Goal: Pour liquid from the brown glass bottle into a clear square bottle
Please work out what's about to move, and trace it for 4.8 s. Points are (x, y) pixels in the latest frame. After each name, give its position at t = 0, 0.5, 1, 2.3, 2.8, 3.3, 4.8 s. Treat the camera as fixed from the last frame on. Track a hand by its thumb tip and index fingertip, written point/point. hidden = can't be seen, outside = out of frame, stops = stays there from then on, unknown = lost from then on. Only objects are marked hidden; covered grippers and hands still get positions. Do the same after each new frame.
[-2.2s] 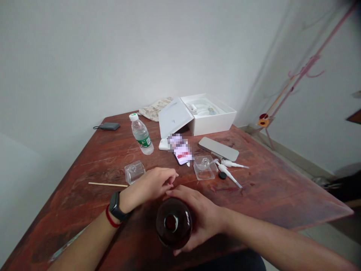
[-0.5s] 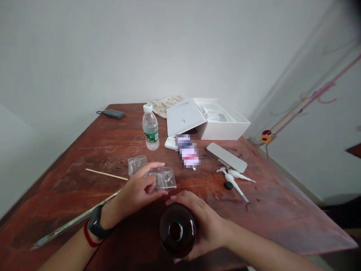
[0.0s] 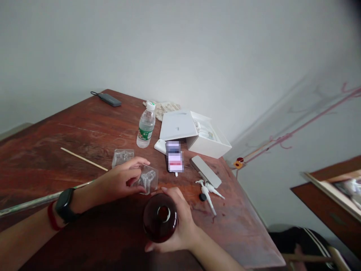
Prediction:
brown glass bottle: (161, 218) (156, 228) (156, 230) (152, 229) (152, 228) stops
right hand: (141, 260)/(162, 192) outside/(157, 197) outside/(155, 199) outside/(147, 199) stops

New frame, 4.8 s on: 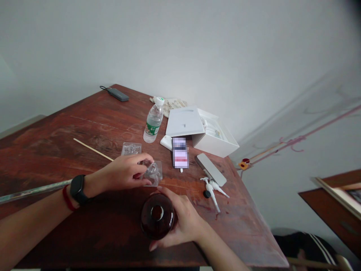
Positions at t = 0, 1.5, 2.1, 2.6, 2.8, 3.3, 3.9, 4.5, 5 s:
brown glass bottle: (158, 216) (158, 215) (158, 215) (158, 215) (158, 215) (158, 214) (165, 206) (184, 177) (184, 178)
right hand: (150, 260)/(154, 189) (150, 259)/(154, 187) (150, 255)/(154, 186) (150, 255)/(154, 187) (149, 256)/(154, 186) (150, 255)/(154, 186) (153, 245)/(168, 177) (179, 192)/(184, 156) (180, 193)/(179, 157)

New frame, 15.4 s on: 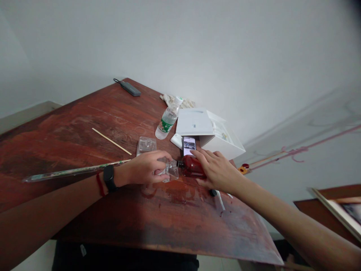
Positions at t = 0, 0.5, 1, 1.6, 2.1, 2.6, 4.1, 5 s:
right hand: (195, 175)/(189, 153) (196, 175)/(193, 160) (195, 175)/(192, 161) (195, 176)/(192, 160) (194, 177)/(190, 158) stops

